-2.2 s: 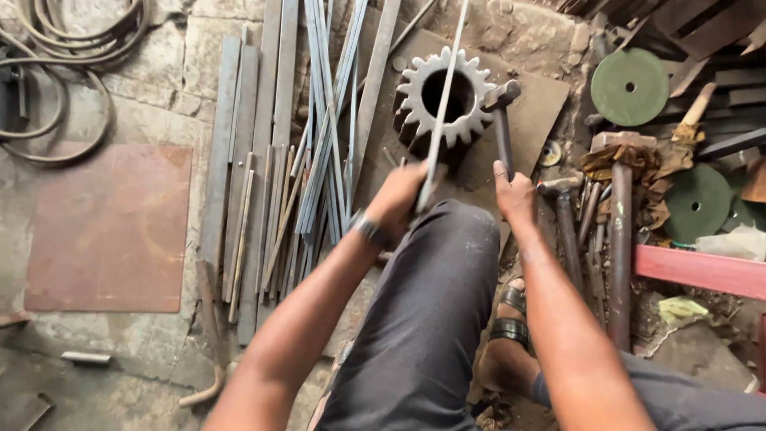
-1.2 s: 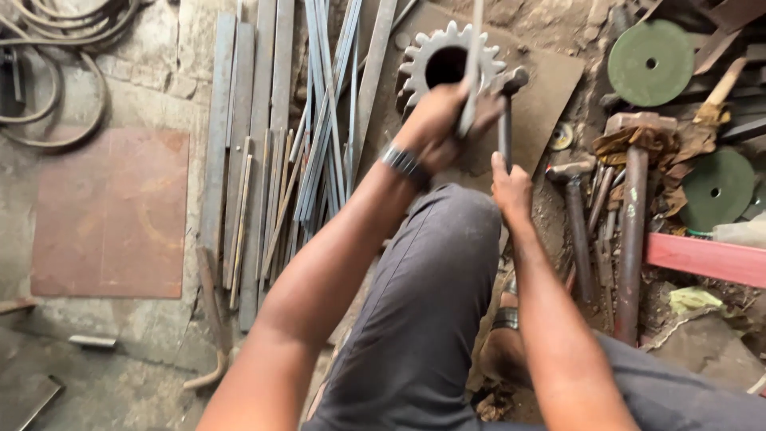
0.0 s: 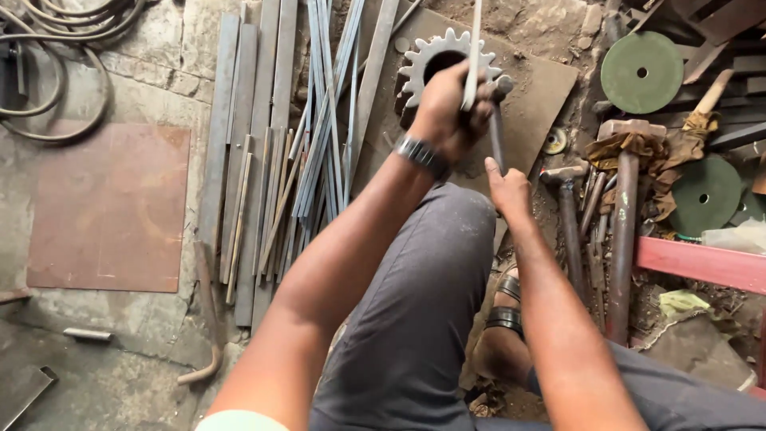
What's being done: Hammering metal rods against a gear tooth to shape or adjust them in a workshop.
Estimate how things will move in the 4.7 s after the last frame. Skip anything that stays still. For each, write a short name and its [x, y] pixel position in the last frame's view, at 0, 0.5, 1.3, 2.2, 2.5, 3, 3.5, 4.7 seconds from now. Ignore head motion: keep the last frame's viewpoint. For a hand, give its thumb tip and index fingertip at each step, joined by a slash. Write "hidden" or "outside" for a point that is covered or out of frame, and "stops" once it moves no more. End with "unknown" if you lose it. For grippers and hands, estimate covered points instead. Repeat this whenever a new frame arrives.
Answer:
short-handled steel hammer: [496, 126] [499, 140] [543, 101] [496, 128] [498, 134] [503, 114] [476, 111] [500, 124]
long thin square metal rod: [475, 46] [492, 26] [458, 76] [484, 12] [490, 19] [452, 68] [463, 63] [471, 51]
left hand: [471, 64]/[479, 78] [484, 21]/[520, 24] [426, 157]/[423, 173] [474, 0]/[493, 20] [481, 9]/[500, 24] [428, 139]/[430, 157] [434, 132]/[428, 150] [465, 61]/[478, 85]
right hand: [488, 160]/[500, 180] [488, 160]/[500, 181] [511, 144]/[512, 163] [484, 153]/[499, 173] [485, 154]/[495, 175] [499, 155]/[497, 178] [479, 145]/[486, 169] [489, 159]/[495, 182]

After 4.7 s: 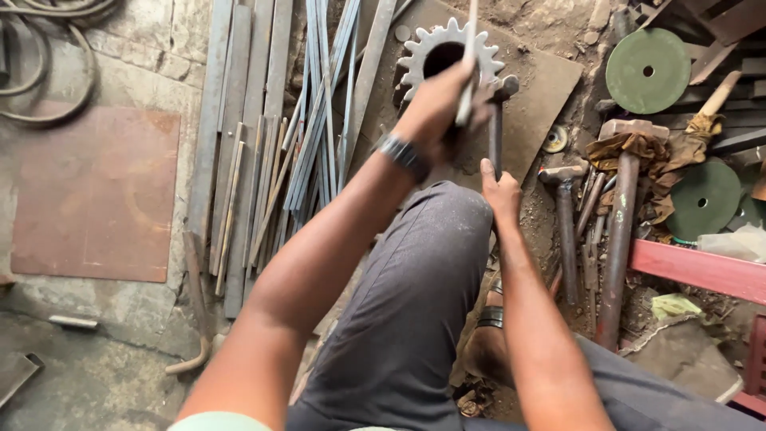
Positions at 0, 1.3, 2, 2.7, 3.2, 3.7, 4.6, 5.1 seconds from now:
short-handled steel hammer: [496, 126] [495, 122] [497, 147] [505, 117] [479, 122] [485, 160] hidden hidden
long thin square metal rod: [470, 54] [471, 56] [492, 22] [440, 82] [449, 79] [345, 116] hidden hidden
left hand: [465, 64]/[478, 90] [464, 83]/[480, 102] [477, 14]/[519, 24] [412, 166]/[420, 178] [411, 169]/[413, 186] [325, 219]/[279, 213] outside outside
right hand: [484, 161]/[490, 184] [485, 159]/[497, 179] [485, 160]/[495, 181] [496, 158]/[496, 183] [476, 159]/[485, 179] [480, 178]/[493, 199] unknown

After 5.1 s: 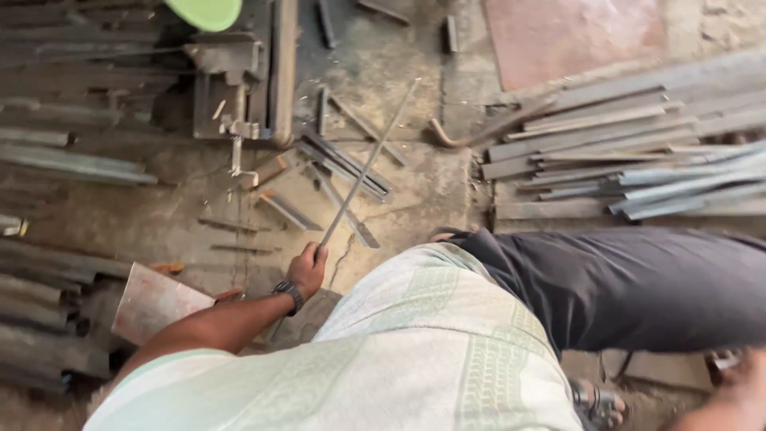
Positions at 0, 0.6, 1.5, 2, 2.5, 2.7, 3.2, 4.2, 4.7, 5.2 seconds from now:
long thin square metal rod: [365, 171] outside outside outside outside outside outside outside outside outside
left hand: [326, 247]/[322, 252] [722, 202]/[711, 201] outside outside outside [706, 231]/[674, 235] [666, 232]/[639, 235] outside outside outside

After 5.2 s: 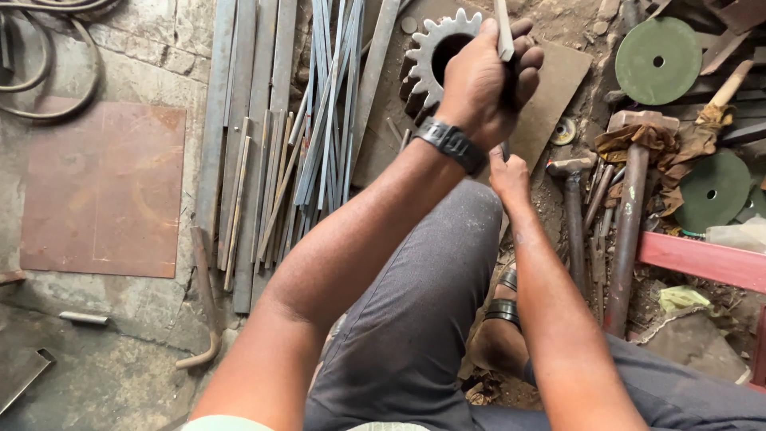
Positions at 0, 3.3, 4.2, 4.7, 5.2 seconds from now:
short-handled steel hammer: [505, 148] hidden hidden [555, 177] [536, 175]
left hand: [486, 21]/[524, 25] outside outside outside outside

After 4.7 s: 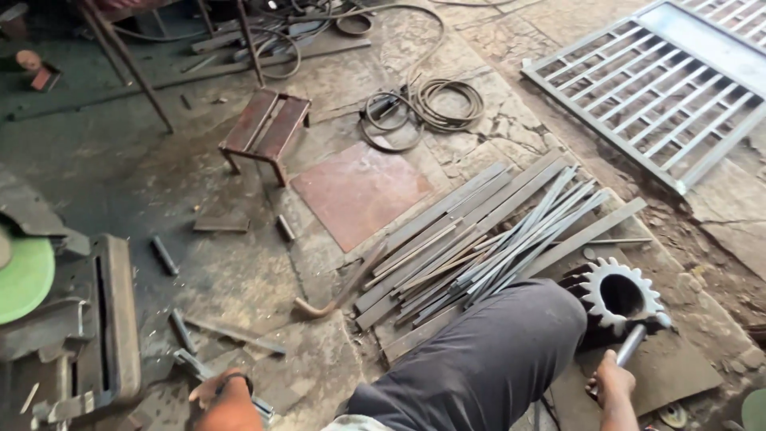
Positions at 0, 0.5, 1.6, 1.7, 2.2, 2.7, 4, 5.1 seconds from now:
short-handled steel hammer: [632, 341] [616, 340] [632, 303] [630, 298] [628, 294] [621, 295] [624, 288] [638, 276]
bunch of short metal rods: [224, 385] [219, 349] [448, 268] [485, 258] [521, 241] [565, 190] stops
short square metal rod: hidden hidden hidden hidden hidden [590, 239] [611, 219] [603, 246]
left hand: [242, 337]/[228, 344] [226, 339]/[217, 346] [411, 313]/[411, 297] [451, 307]/[449, 296] [478, 294]/[477, 290] [567, 254]/[563, 265] [604, 222]/[618, 229] [579, 262]/[546, 257]
right hand: [609, 348]/[600, 368] [595, 333]/[589, 346] [619, 325]/[617, 349] [618, 320]/[617, 345] [614, 316]/[613, 341] [608, 316]/[606, 339] [608, 309]/[605, 332] [616, 296]/[616, 323]

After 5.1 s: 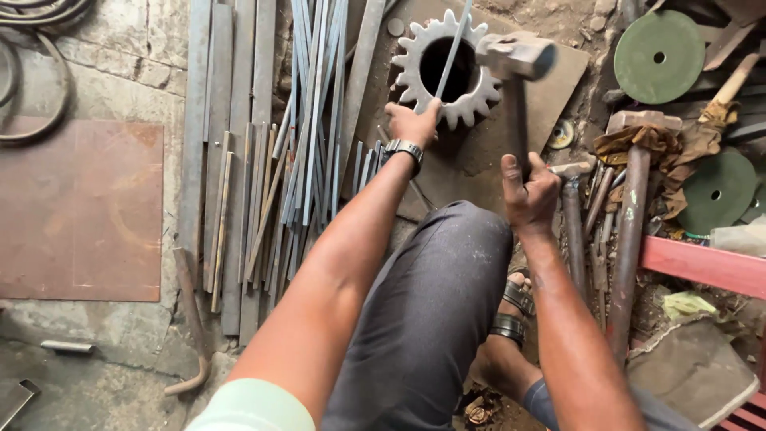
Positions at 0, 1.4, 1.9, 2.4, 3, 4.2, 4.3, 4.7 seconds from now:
short-handled steel hammer: [516, 105] [510, 110] [508, 108] [536, 108] [517, 109] [520, 104] [514, 106] [532, 70]
short square metal rod: [452, 54] [474, 25] [473, 33] [459, 61] [460, 52] [470, 44] [455, 59] [450, 82]
left hand: [439, 99]/[399, 110] [461, 33]/[492, 38] [460, 52]/[483, 60] [441, 121]/[431, 141] [443, 87]/[453, 113] [457, 79]/[469, 100] [436, 118]/[445, 143] [427, 142]/[418, 166]
right hand: [504, 156]/[513, 178] [500, 147]/[505, 175] [500, 148]/[503, 176] [511, 147]/[516, 162] [505, 145]/[514, 168] [506, 144]/[510, 172] [504, 145]/[509, 171] [507, 123]/[509, 138]

